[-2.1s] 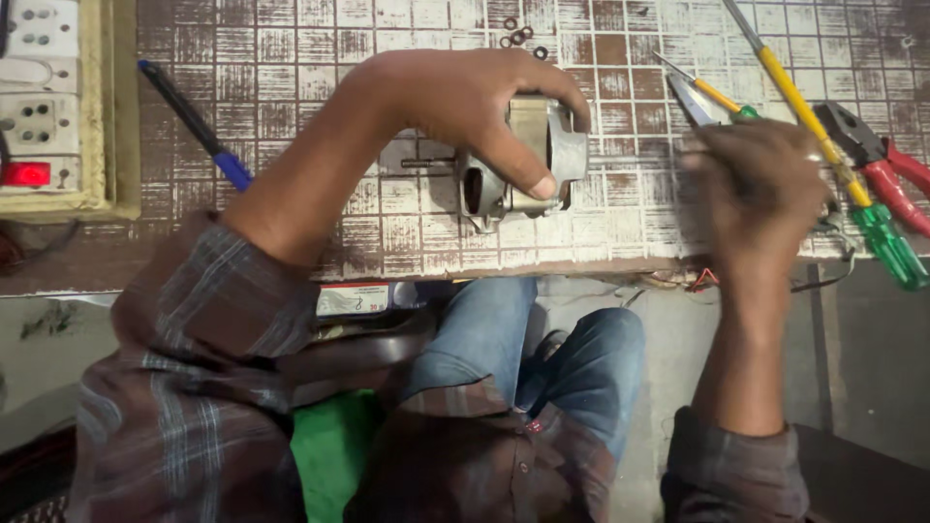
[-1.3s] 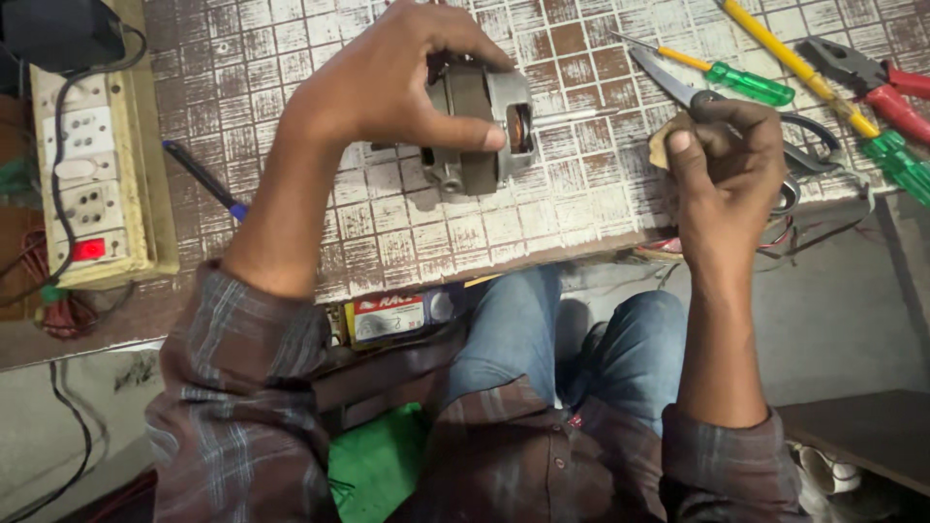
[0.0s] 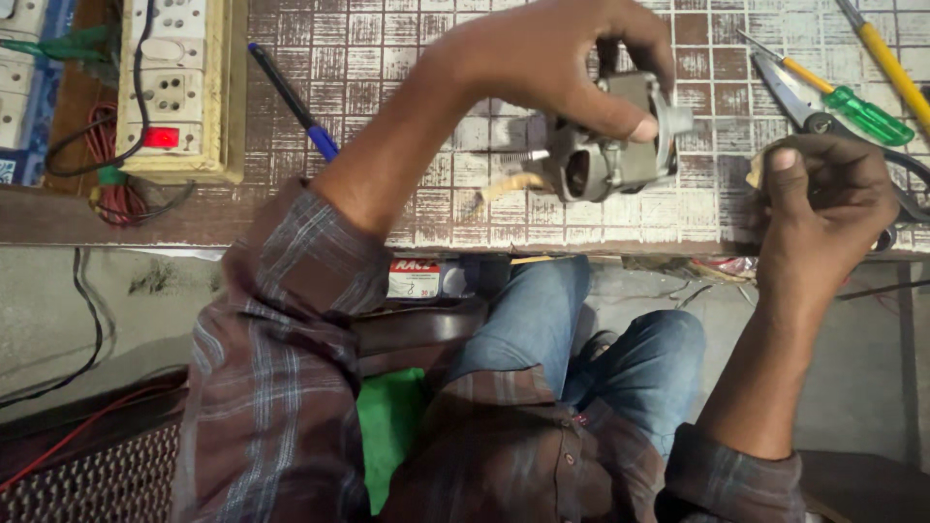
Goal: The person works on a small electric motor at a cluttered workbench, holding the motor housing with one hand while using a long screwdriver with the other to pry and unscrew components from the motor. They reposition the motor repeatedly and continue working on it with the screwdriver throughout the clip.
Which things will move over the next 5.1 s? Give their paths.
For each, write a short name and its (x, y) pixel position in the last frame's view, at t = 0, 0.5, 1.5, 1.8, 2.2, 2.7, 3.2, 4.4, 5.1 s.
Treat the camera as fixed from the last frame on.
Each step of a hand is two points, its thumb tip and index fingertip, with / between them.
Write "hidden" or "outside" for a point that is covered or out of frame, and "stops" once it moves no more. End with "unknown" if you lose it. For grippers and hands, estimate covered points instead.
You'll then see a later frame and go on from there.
small metal electric motor: (616, 139) (571, 128) (603, 134) (600, 134) (597, 137) (601, 135) (604, 133) (587, 125) (586, 119)
left hand: (630, 138)/(648, 87) (624, 135)/(577, 59) (616, 196)/(648, 83) (620, 188)/(640, 79) (607, 186)/(641, 84) unknown
right hand: (782, 151)/(802, 156) (772, 151)/(791, 154) (668, 164)/(682, 128) (656, 165)/(664, 142) (648, 170)/(653, 159) (658, 181)/(666, 153) (662, 181)/(666, 158) (743, 144)/(756, 130) (746, 129)/(753, 119)

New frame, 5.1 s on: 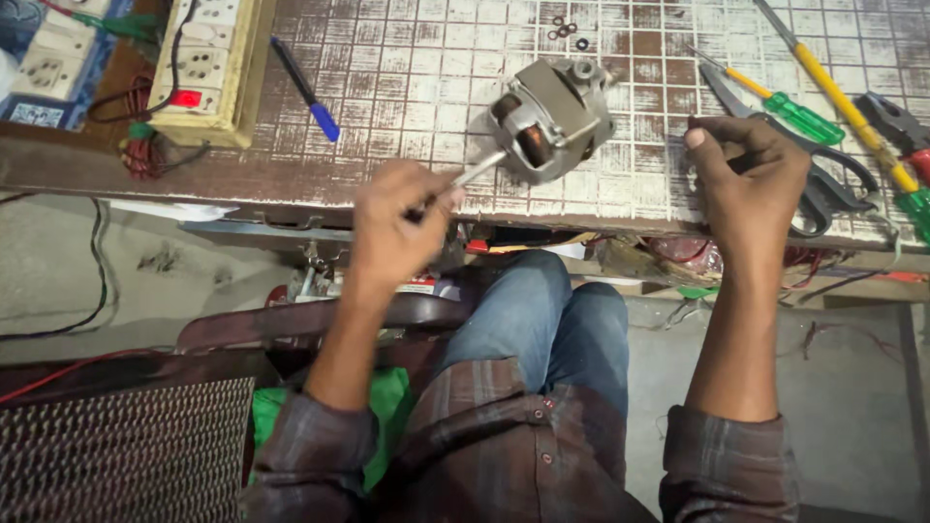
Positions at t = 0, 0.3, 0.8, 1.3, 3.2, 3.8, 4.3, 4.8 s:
small metal electric motor: (552, 119) (541, 134) (533, 142) (488, 171) hidden hidden hidden (416, 83)
left hand: (453, 187)/(455, 166) (475, 228)/(470, 207) (472, 240)/(469, 215) (420, 258)/(415, 238) unknown
right hand: (694, 137)/(702, 129) (691, 135)/(698, 128) (682, 136)/(690, 130) (676, 138)/(684, 133) (663, 133)/(699, 94) unknown

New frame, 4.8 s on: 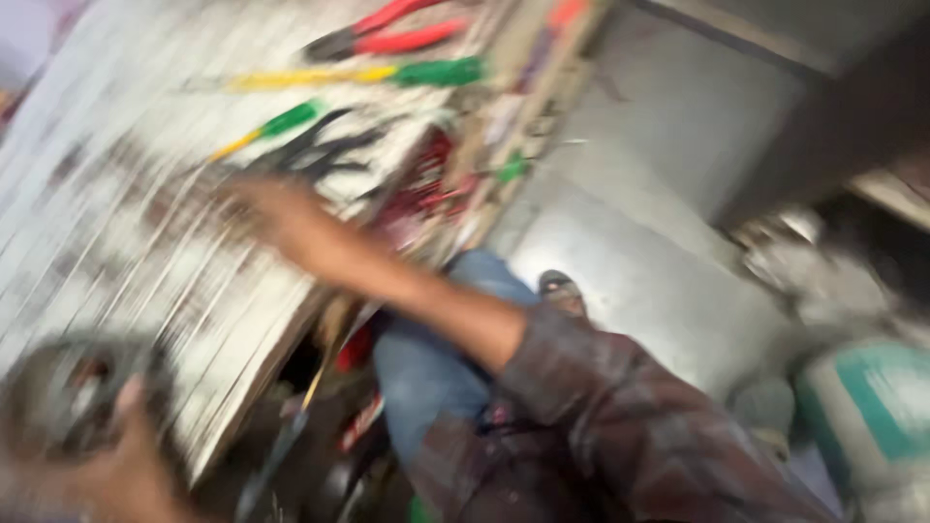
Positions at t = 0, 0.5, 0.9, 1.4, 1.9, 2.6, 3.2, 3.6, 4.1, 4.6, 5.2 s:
small metal electric motor: (84, 400) (109, 365) (115, 357) (118, 347) (125, 335) (122, 337) (123, 343) (122, 344) (119, 345) (131, 336) (133, 332)
scrap of tan sandpaper: hidden (272, 212) (255, 197) stops
left hand: (143, 373)/outside (172, 357)/(42, 386) (186, 345)/(37, 389) (189, 341)/(22, 371) (196, 338)/(15, 367) (207, 336)/(29, 359) (204, 343)/(21, 367) (200, 345)/(15, 368) (201, 343)/(9, 369) (201, 335)/(23, 369) (204, 337)/(23, 366)
right hand: (215, 223)/(176, 164) (281, 200)/(251, 161) (280, 306)/(273, 289) (258, 335)/(269, 322) (264, 314)/(312, 335) (250, 335)/(291, 329) (251, 336)/(299, 333) (254, 348)/(298, 332) (253, 351)/(284, 329) (266, 334)/(306, 329) (265, 316)/(313, 329)

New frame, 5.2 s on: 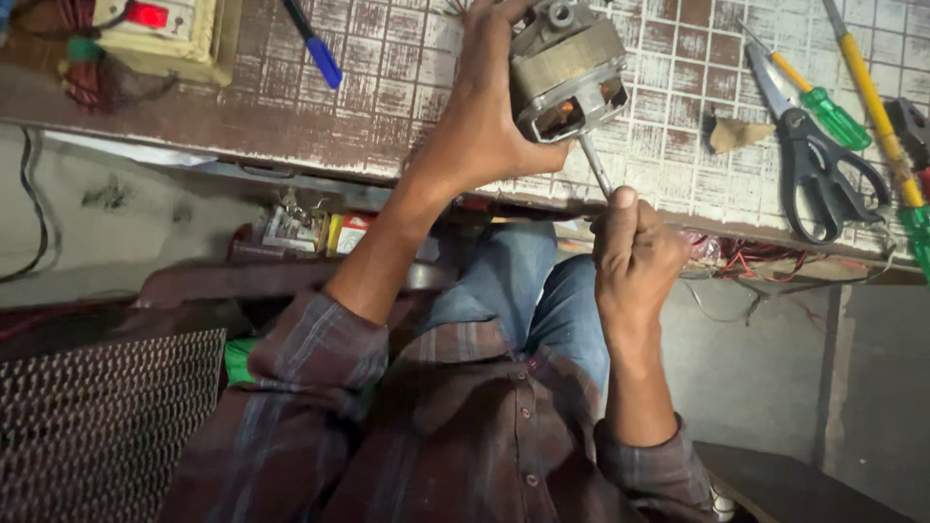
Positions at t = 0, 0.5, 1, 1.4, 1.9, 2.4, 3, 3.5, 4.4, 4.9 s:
small metal electric motor: (567, 70) (565, 70) (564, 71) (566, 71) (564, 73) (560, 76) (559, 77) (565, 74) (596, 74) (626, 72)
left hand: (570, 134)/outside (566, 135)/outside (567, 142)/outside (567, 141)/outside (567, 143)/outside (559, 147)/(531, 1) (562, 148)/(533, 1) (564, 140)/(544, 5) (658, 129)/outside (615, 143)/outside
right hand: (622, 189)/(603, 226) (623, 188)/(605, 227) (615, 194)/(602, 223) (616, 193)/(606, 224) (614, 196)/(600, 223) (602, 195)/(597, 219) (597, 193)/(586, 225) (599, 196)/(614, 178) (604, 192)/(578, 214) (632, 196)/(610, 209)

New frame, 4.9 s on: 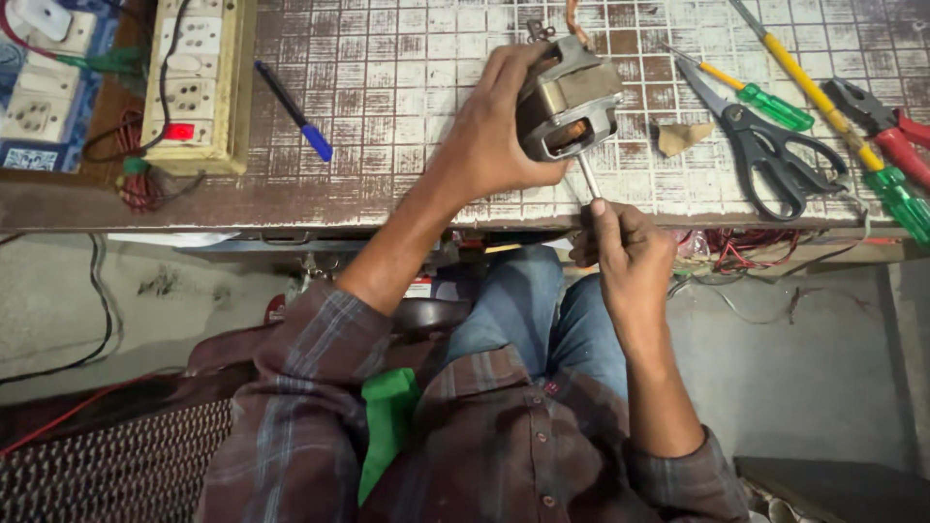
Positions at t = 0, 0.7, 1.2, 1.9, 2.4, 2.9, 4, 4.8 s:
small metal electric motor: (567, 99) (535, 110) (526, 100) (526, 99) (522, 97) (514, 115) (511, 97) (511, 100)
left hand: (572, 159)/(552, 32) (552, 163)/(503, 46) (546, 153)/(486, 55) (546, 153)/(480, 54) (543, 147)/(471, 49) (539, 168)/(476, 72) (543, 144)/(486, 62) (545, 148)/(488, 62)
right hand: (600, 203)/(585, 219) (589, 211)/(600, 193) (597, 189)/(608, 192) (604, 180)/(606, 218) (595, 188)/(617, 175) (495, 396)/(485, 336) (604, 182)/(614, 170) (605, 169)/(609, 205)

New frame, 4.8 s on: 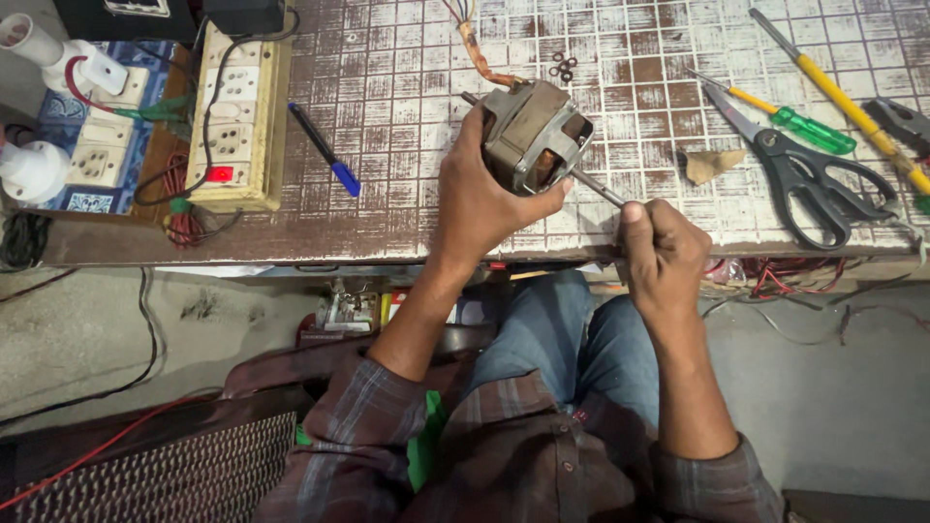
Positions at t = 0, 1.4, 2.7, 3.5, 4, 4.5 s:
long yellow screwdriver with green handle: (860, 119) (859, 130) (651, 307) (653, 311) (699, 162) (686, 158)
right hand: (632, 200)/(637, 236) (926, 228)/outside (714, 398)/(734, 382) (715, 409)/(739, 392) (744, 265)/(766, 238) (616, 228)/(630, 217)

